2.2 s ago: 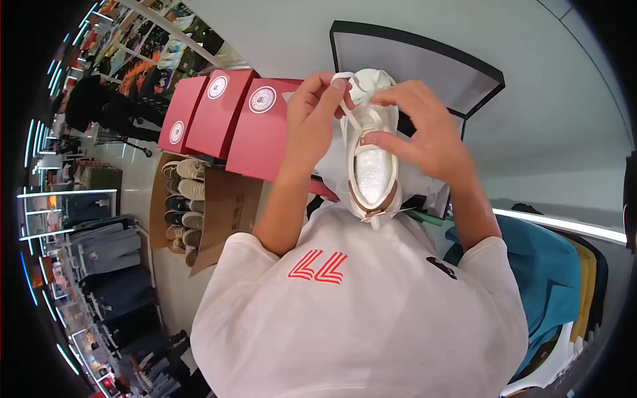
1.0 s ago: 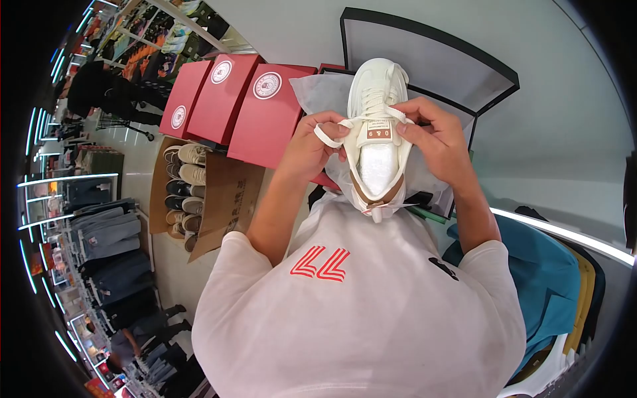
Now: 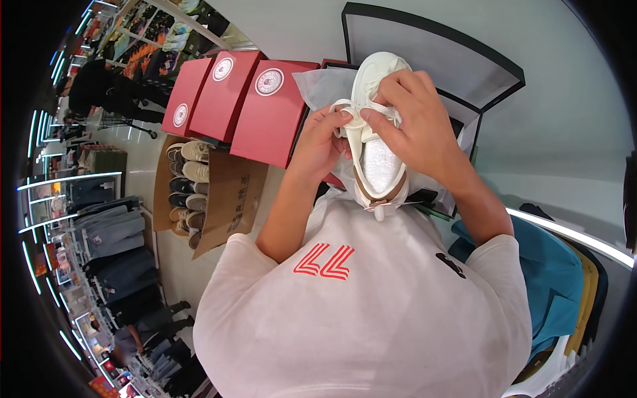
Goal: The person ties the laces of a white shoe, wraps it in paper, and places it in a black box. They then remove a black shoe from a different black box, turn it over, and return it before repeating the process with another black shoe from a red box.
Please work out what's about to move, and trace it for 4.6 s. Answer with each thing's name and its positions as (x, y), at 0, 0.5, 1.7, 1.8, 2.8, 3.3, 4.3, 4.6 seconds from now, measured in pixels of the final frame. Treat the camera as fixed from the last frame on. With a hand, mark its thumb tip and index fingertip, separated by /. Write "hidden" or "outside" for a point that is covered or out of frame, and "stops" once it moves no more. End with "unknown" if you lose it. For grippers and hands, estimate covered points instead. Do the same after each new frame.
white sneaker: (379, 131) (379, 127) (399, 133) (399, 134) (396, 133) (398, 138) (382, 136) (396, 134)
left hand: (345, 112)/(357, 116) (356, 128)/(355, 100) (409, 140)/(401, 135) (409, 141)/(411, 134) (390, 119)/(383, 111) (392, 94)/(383, 104) (369, 157)/(369, 159) (335, 141)/(337, 151)
right hand: (374, 117)/(381, 101) (405, 136)/(403, 103) (430, 123)/(419, 134) (430, 123)/(420, 134) (419, 134)/(419, 112) (427, 140)/(420, 108) (371, 151)/(380, 94) (406, 144)/(409, 94)

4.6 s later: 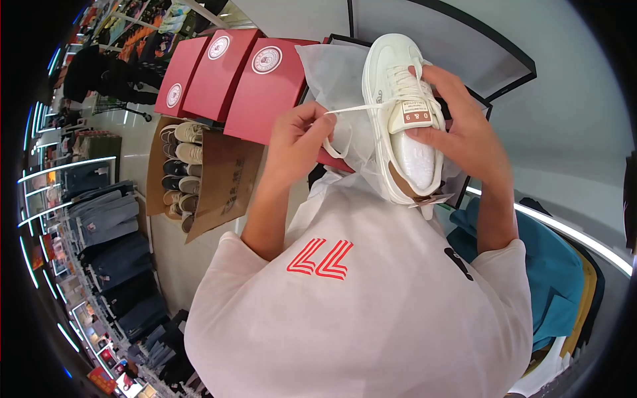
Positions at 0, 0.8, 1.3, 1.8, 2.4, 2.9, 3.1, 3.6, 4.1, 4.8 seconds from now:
white sneaker: (403, 114) (386, 114) (390, 114) (412, 106) (404, 121) (390, 114) (388, 118) (385, 120) (384, 130) (378, 133)
left hand: (336, 119)/(337, 130) (336, 175)/(352, 156) (344, 171)/(361, 154) (417, 201)/(434, 163) (407, 203)/(424, 160) (386, 215)/(398, 178) (379, 217)/(395, 185) (375, 210)/(399, 176) (373, 216)/(404, 184) (367, 213)/(395, 182)
right hand: (413, 125)/(418, 73) (391, 134)/(404, 76) (392, 132)/(407, 74) (452, 144)/(443, 108) (442, 146)/(431, 117) (441, 154)/(424, 125) (436, 154)/(426, 128) (431, 154)/(422, 128) (431, 160)/(422, 135) (426, 156)/(415, 136)

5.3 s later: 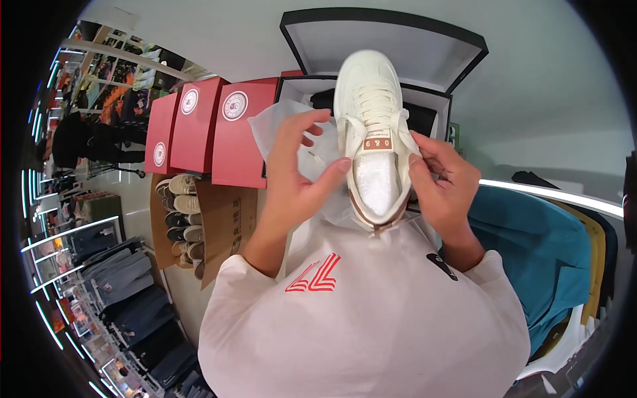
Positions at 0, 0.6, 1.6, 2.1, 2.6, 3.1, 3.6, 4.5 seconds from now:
white sneaker: (374, 136) (378, 139) (359, 160) (363, 151) (361, 154) (376, 155) (388, 146) (395, 142)
left hand: (346, 159)/(329, 120) (349, 116)/(344, 108) (378, 91)/(379, 111) (351, 86)/(353, 65) (336, 110)/(349, 99) (363, 113)/(350, 122) (369, 133)/(371, 121) (345, 131)/(363, 127)
right hand: (410, 161)/(409, 137) (393, 130)/(392, 108) outside (406, 47)/(407, 60) (394, 9)/(419, 21) (383, 121)/(393, 132) (380, 123)/(374, 100) (448, 65)/(455, 52)

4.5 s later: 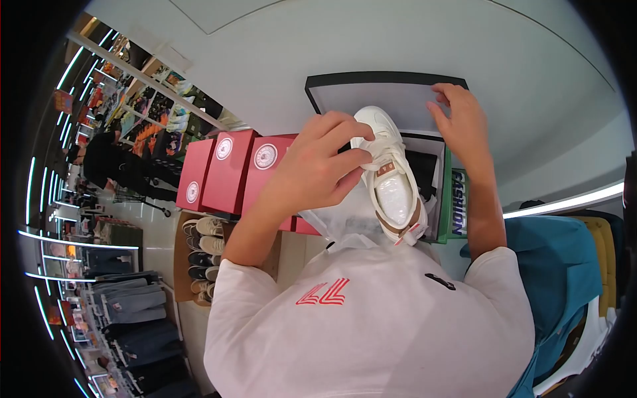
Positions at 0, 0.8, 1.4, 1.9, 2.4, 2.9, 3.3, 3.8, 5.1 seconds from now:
left hand: (353, 166)/(364, 161) (385, 174)/(385, 172) (377, 161)/(378, 160) (384, 151)/(380, 149) (380, 158)/(382, 163) (381, 164)/(383, 160) (378, 166)/(380, 158) (378, 166)/(379, 161) (360, 148)/(359, 162)
right hand: (433, 110)/(438, 98) (391, 112)/(407, 109) (385, 92)/(398, 96) (399, 169)/(407, 171) (379, 184)/(390, 182) (394, 157)/(393, 143) (386, 163)/(383, 145) (391, 159)/(391, 151) (376, 167)/(377, 157)

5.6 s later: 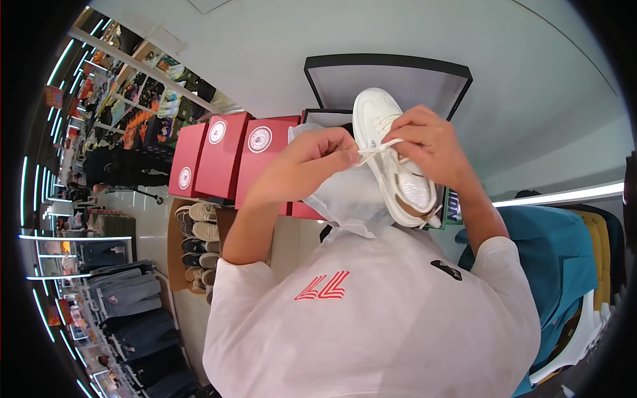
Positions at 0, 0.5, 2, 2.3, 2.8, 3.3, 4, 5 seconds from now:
white sneaker: (394, 157) (460, 138) (441, 174) (462, 190) (430, 249) (399, 254) (327, 218) (312, 202)
translucent white paper shoe bag: (348, 194) (350, 195) (338, 183) (301, 202) (318, 207) (300, 229) (286, 192) (293, 172)
left hand: (353, 162)/(351, 169) (350, 218)/(362, 167) (303, 179)/(309, 176) (277, 197)/(287, 190) (353, 223)/(342, 213) (323, 208)/(332, 198) (289, 213)/(291, 207) (294, 221)/(296, 217)
right hand: (400, 146)/(390, 139) (517, 113)/(497, 111) (464, 194)/(458, 166) (491, 215)/(484, 190) (423, 269)/(419, 240) (432, 272)/(422, 249) (341, 252)/(388, 189) (344, 213)/(350, 201)

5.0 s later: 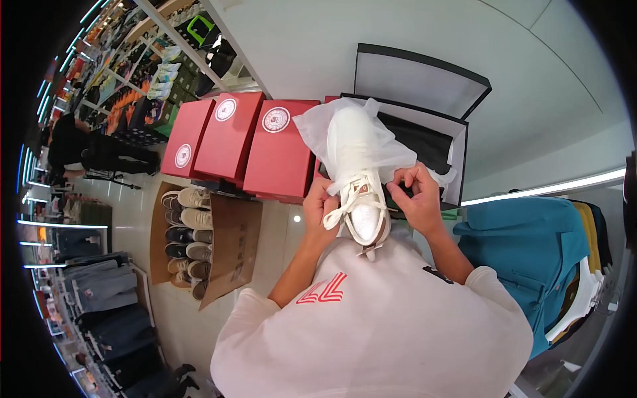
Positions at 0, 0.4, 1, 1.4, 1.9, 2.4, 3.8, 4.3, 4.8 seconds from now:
white sneaker: (357, 177) (358, 167) (357, 151) (357, 162) (358, 165) (359, 166) (396, 169) (409, 136) (391, 143)
translucent white paper shoe bag: (353, 141) (341, 140) (345, 153) (346, 159) (348, 162) (356, 167) (401, 181) (408, 154) (391, 145)
left hand: (337, 196)/(338, 192) (344, 199)/(341, 196) (351, 222)/(347, 224) (328, 219)/(324, 207) (336, 194)/(323, 179) (336, 216)/(336, 217) (316, 149)/(345, 140) (331, 148)/(353, 128) (358, 137)/(354, 104)
right hand: (390, 188)/(398, 177) (389, 157)/(391, 137) (411, 200)/(406, 193) (405, 194)/(398, 181) (378, 183)/(385, 159) (405, 191)/(403, 184) (459, 192)/(462, 150) (532, 163)/(501, 124) (420, 156)/(424, 129)

